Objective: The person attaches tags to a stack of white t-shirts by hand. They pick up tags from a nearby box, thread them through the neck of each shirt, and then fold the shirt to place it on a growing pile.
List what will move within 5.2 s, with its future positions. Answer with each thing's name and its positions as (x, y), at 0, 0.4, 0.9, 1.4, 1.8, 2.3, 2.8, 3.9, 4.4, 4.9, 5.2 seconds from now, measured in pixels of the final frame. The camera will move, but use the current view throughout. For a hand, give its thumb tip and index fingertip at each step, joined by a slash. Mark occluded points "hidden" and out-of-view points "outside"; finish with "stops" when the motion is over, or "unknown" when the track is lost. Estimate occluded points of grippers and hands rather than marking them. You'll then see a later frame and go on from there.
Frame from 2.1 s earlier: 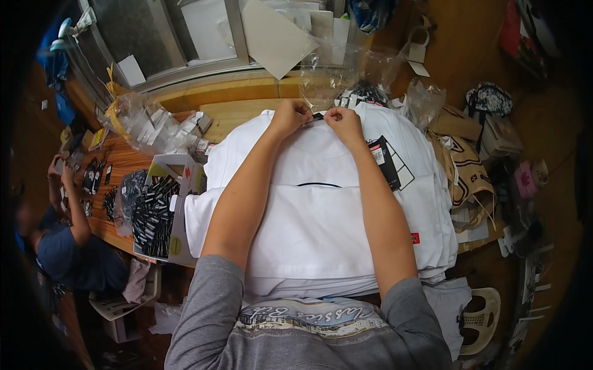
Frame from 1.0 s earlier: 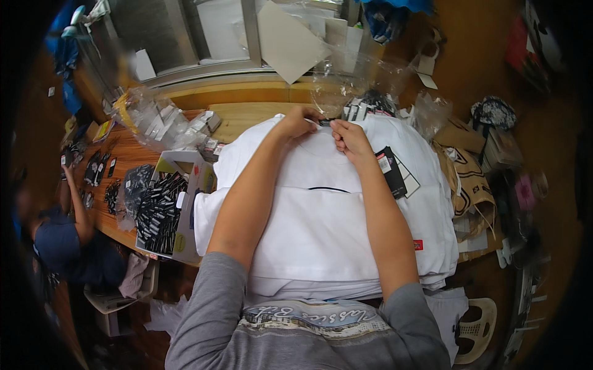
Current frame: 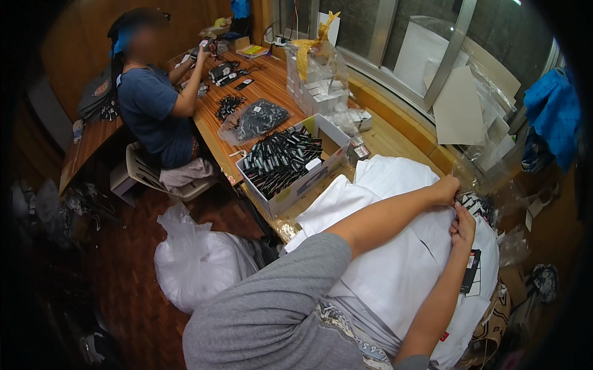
black and white hang tags with string: (472, 272) (471, 272) (464, 273) (459, 274) (462, 275) (460, 273) (461, 274) (455, 268) (454, 264) stops
left hand: (452, 203)/(454, 196) (453, 207)/(456, 201) (449, 202)/(447, 196) (451, 195)/(453, 197) (445, 198)/(445, 199) (449, 197)/(448, 195) (449, 197)/(448, 197) (460, 206)/(462, 207) (458, 212)/(465, 207) (456, 214)/(464, 208) (452, 217)/(459, 209)
right hand: (458, 202)/(457, 206) (456, 202)/(454, 206) (454, 203)/(457, 205) (443, 203)/(443, 205) (455, 204)/(454, 211) (456, 204)/(456, 211) (457, 203)/(455, 207) (454, 227)/(456, 221) (456, 225)/(460, 219) (456, 226)/(459, 220) (452, 227)/(455, 221)

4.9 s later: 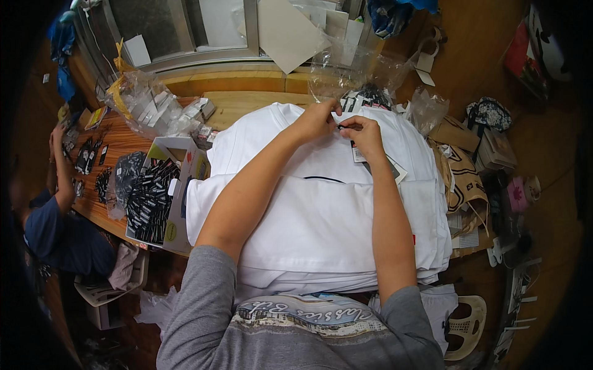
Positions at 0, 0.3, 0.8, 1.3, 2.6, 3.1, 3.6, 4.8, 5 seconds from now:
left hand: (332, 124)/(336, 114) (332, 129)/(333, 117) (333, 135)/(333, 115) (238, 120)/(236, 122) (223, 105)/(219, 104) (199, 80)/(208, 81) (201, 213)/(211, 182) (142, 154)/(142, 154) (134, 141)/(135, 144)
right hand: (343, 134)/(343, 126) (340, 137)/(339, 130) (337, 142)/(336, 135) (411, 129)/(416, 131) (403, 121)/(410, 118) (432, 106)/(431, 104) (497, 158)/(490, 153) (244, 155)/(245, 155) (244, 156)/(246, 155)

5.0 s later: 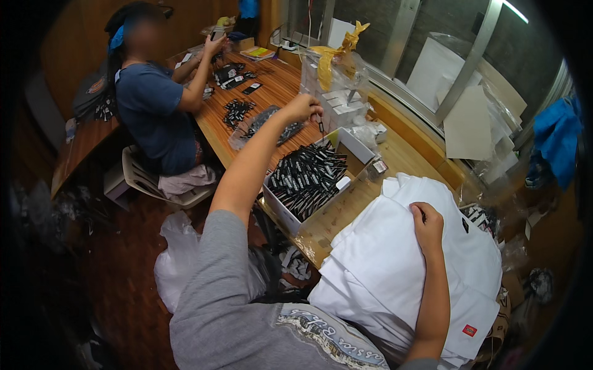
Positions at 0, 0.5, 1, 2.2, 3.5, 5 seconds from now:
black and white hang tags with string: (326, 148) (414, 192) (478, 260) (479, 281) stops
left hand: (320, 111)/(317, 114) (475, 161)/(471, 157) (464, 220)/(464, 217) (456, 218)/(456, 214) (457, 215)/(456, 214) (454, 207)/(455, 204)
right hand: (416, 208)/(415, 207) (452, 169)/(451, 154) (478, 250)/(482, 241) (472, 226)/(473, 226) (464, 224)/(464, 234) (477, 232)/(476, 231)

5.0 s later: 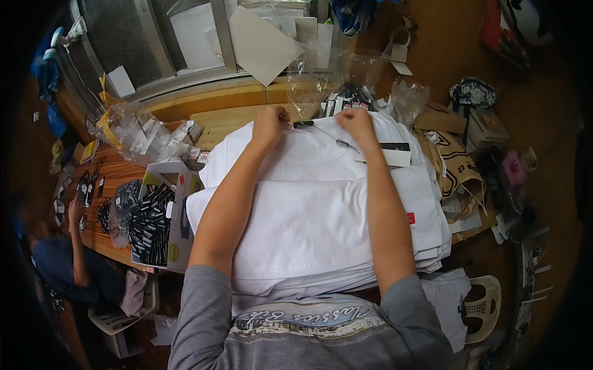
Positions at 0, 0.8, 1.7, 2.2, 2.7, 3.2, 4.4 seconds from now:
white t-shirt: (308, 192) (308, 196) (307, 196) (318, 203) (309, 204) (306, 193) (306, 189)
black and white hang tags with string: (391, 154) (353, 163) (349, 161) (360, 157) (360, 157) (351, 162) (362, 161)
left hand: (286, 126)/(284, 122) (307, 135)/(306, 133) (309, 138)/(304, 129) (319, 148)/(313, 132) (313, 150)/(311, 134) (231, 132)/(226, 138) (195, 132)/(189, 129)
right hand: (334, 121)/(334, 121) (324, 146)/(323, 140) (319, 147)/(318, 142) (324, 149)/(321, 144) (324, 146)/(324, 145) (390, 112)/(394, 118) (439, 110)/(437, 102)

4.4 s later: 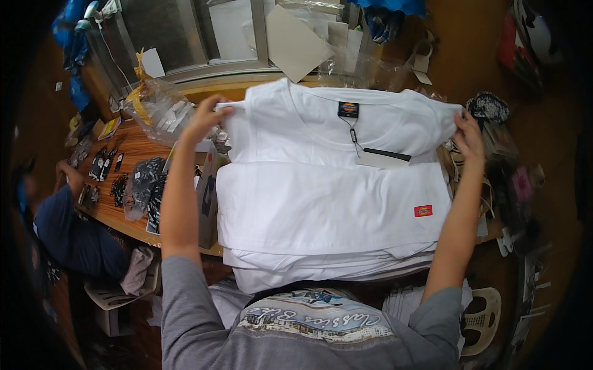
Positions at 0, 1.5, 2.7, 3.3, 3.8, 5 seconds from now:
black and white hang tags with string: hidden (184, 172) (227, 117) (417, 126) (403, 131) (403, 130)
left hand: (233, 112)/(227, 109) (172, 171)/(173, 165) (206, 105)/(204, 103) (312, 120)/(311, 121) (350, 115)/(344, 111) (327, 135)/(325, 132)
right hand: (457, 118)/(455, 110) (394, 116)/(394, 118) (239, 127)/(233, 85) (401, 120)/(392, 111) (352, 122)/(350, 115) (352, 123)/(352, 121)

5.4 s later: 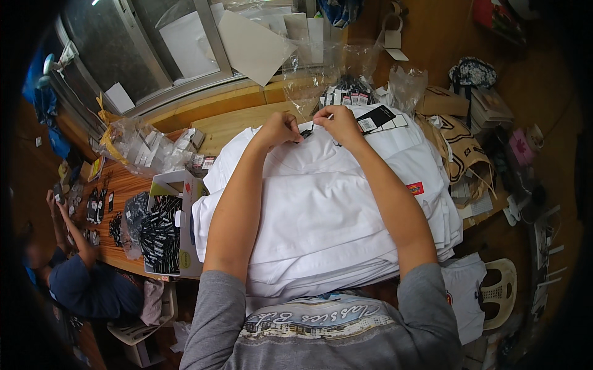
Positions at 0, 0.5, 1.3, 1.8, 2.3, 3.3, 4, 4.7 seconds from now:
black and white hang tags with string: (378, 120) (375, 121) (371, 125) (372, 125) (377, 117) (348, 156) stops
left hand: (300, 140)/(295, 135) (300, 138)/(298, 134) (293, 135)/(291, 134) (302, 141)/(294, 135) (294, 141)/(281, 137) (314, 126)/(311, 125) (317, 129)/(306, 119) (313, 140)/(306, 134)
right hand: (316, 122)/(317, 120) (312, 136)/(313, 134) (308, 138)/(310, 140) (309, 135)/(310, 140) (326, 125)/(325, 125) (325, 143)/(323, 137) (320, 142)/(320, 136) (319, 152)/(314, 146)

